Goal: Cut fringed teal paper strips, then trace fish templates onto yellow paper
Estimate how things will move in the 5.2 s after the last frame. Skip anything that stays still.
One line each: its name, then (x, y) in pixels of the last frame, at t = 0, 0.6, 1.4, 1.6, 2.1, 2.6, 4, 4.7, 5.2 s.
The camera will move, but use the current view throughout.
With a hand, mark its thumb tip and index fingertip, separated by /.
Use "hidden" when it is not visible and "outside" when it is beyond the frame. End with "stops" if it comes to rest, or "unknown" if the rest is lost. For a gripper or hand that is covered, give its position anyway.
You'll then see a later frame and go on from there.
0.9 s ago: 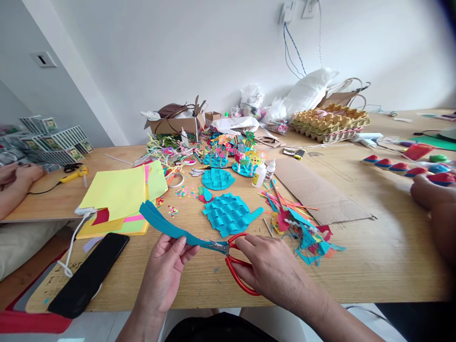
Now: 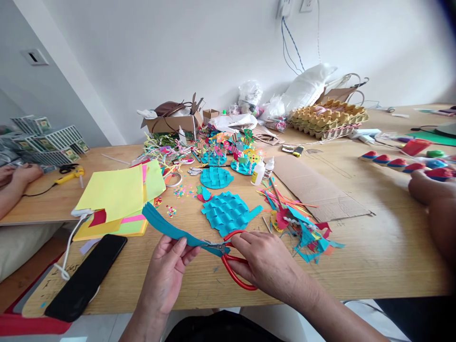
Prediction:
red-handled scissors: (229, 254) (229, 255) (228, 257) (227, 256) (227, 256) (227, 258) (223, 259) stops
left hand: (189, 237)/(185, 227) (188, 237)/(184, 231) (192, 239)/(189, 230) (192, 240)/(189, 231) (191, 240)/(188, 232) (190, 240)/(188, 232) (191, 243)/(190, 235) (196, 249)/(195, 238) (195, 247)/(195, 239)
right hand: (229, 256)/(233, 253) (229, 256)/(237, 259) (229, 257)/(231, 253) (229, 257)/(232, 253) (227, 258)/(233, 259) (227, 258)/(233, 261) (223, 259)/(227, 259) (221, 261)/(225, 261) (219, 262)/(226, 263)

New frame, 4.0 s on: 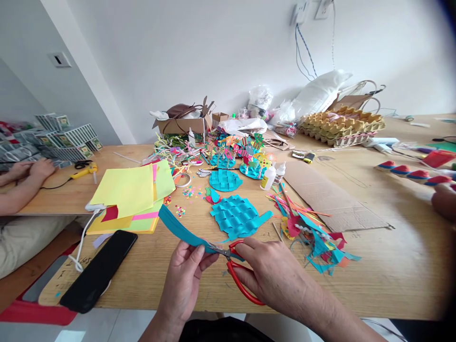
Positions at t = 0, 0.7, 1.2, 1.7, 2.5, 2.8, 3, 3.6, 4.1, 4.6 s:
teal paper strips: (192, 239) (194, 243) (193, 243) (196, 242) (204, 246) (202, 246) (202, 247) (200, 248) (195, 249) (195, 244)
red-handled scissors: (235, 262) (232, 264) (232, 264) (279, 280) (237, 259) (236, 260) (234, 260) (231, 260) (227, 259) (251, 272)
left hand: (205, 244)/(203, 236) (210, 250)/(208, 240) (209, 249)/(208, 241) (202, 244)/(201, 237) (218, 252)/(218, 250) (209, 248)/(208, 254) (204, 248)/(204, 255) (205, 250)/(203, 261) (207, 250)/(206, 253) (199, 245)/(197, 242)
right hand: (236, 263)/(239, 263) (234, 265)/(237, 265) (232, 266)/(237, 267) (262, 278)/(275, 285) (231, 256)/(238, 269) (238, 257)/(241, 267) (237, 259)/(236, 266) (234, 260)/(234, 267) (231, 258)/(231, 265) (251, 270)/(249, 263)

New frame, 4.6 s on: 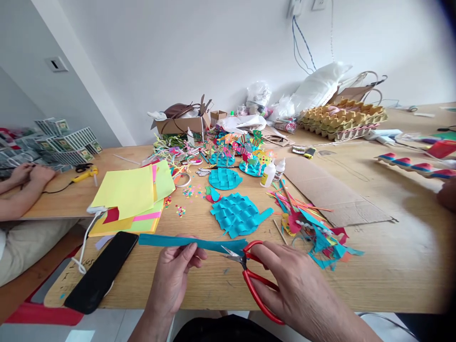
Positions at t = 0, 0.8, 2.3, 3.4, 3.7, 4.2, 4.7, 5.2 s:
teal paper strips: (194, 243) (197, 246) (197, 252) (198, 256) (198, 256) (197, 258) (198, 261) (198, 261)
red-handled scissors: (251, 270) (246, 264) (238, 265) (237, 269) (237, 269) (237, 272) stops
left hand: (198, 244)/(196, 241) (204, 248)/(201, 245) (207, 255)/(207, 254) (209, 259)/(209, 259) (210, 258)/(209, 258) (208, 260)/(207, 260) (212, 264)/(212, 269) (213, 264)/(211, 267)
right hand: (251, 268)/(248, 261) (249, 264)/(247, 259) (236, 267)/(245, 269) (236, 270)/(246, 272) (236, 272)/(246, 273) (235, 275)/(244, 278) (235, 276)/(244, 276) (233, 278)/(243, 277)

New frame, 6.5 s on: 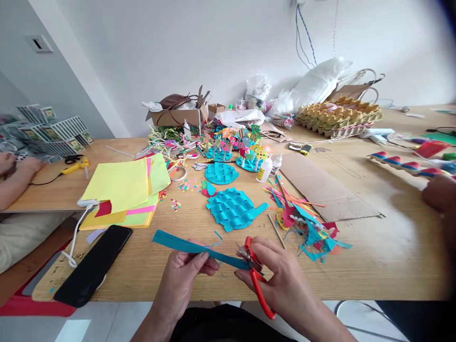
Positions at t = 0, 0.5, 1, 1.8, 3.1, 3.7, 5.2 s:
teal paper strips: (204, 252) (208, 254) (210, 249) (213, 253) (209, 244) (209, 243) (208, 249)
red-handled scissors: (255, 269) (237, 265) (238, 259) (236, 260) (261, 284) (241, 273) (232, 266)
left hand: (210, 250)/(210, 253) (219, 255)/(220, 256) (204, 246)/(204, 254) (199, 243)/(196, 255) (195, 235)/(194, 233) (200, 237)/(199, 229) (206, 249)/(205, 243)
right hand: (244, 268)/(248, 267) (231, 259)/(235, 269) (235, 257)/(244, 270) (231, 257)/(239, 269) (257, 282)/(267, 285) (242, 270)/(244, 275) (234, 267)/(238, 266)

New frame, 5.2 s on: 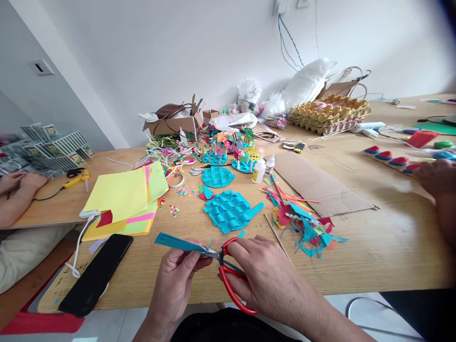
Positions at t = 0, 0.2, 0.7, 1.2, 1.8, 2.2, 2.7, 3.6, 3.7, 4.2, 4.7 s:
teal paper strips: (202, 250) (201, 251) (200, 253) (198, 254) (200, 257) (200, 257) (203, 258) (201, 260) (201, 260) (200, 256) (201, 250)
red-handled scissors: (227, 265) (226, 265) (226, 267) (225, 268) (225, 270) (224, 268) (223, 268) (222, 269) (222, 269) (243, 267) (287, 252)
left hand: (200, 250)/(199, 245) (200, 251)/(198, 246) (199, 253)/(197, 248) (198, 255)/(197, 251) (199, 257)/(200, 254) (199, 258)/(200, 255) (202, 257)/(203, 254) (202, 260)/(203, 260) (202, 260)/(203, 261) (193, 253)/(192, 247) (195, 247)/(195, 250)
right hand: (228, 266)/(232, 265) (226, 267)/(232, 266) (225, 268)/(232, 269) (224, 267)/(233, 271) (225, 271)/(231, 270) (222, 268)/(229, 266) (220, 268)/(228, 266) (218, 272)/(229, 272) (217, 272)/(229, 272) (238, 266)/(246, 272) (271, 250)/(275, 259)

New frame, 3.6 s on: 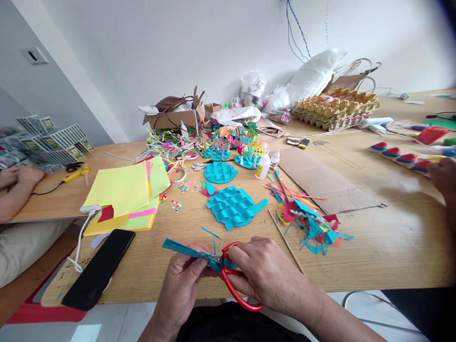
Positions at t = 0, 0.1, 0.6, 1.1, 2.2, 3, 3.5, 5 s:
teal paper strips: (207, 257) (207, 258) (205, 254) (207, 248) (232, 265) (222, 264) (220, 261) (213, 258)
red-handled scissors: (228, 267) (228, 267) (250, 265) (296, 251) (246, 254) (245, 247) (249, 285) (245, 279)
left hand: (208, 257)/(209, 258) (208, 258)/(209, 259) (199, 250)/(197, 244) (201, 245)/(200, 247) (211, 242)/(210, 253) (211, 249)/(211, 255) (207, 245)/(207, 250) (204, 239)/(204, 242)
right hand: (224, 270)/(235, 269) (224, 270)/(235, 269) (245, 264)/(253, 270) (278, 248)/(283, 258) (236, 261)/(245, 263) (232, 247)/(238, 256) (251, 287)/(252, 284) (232, 272)/(250, 293)

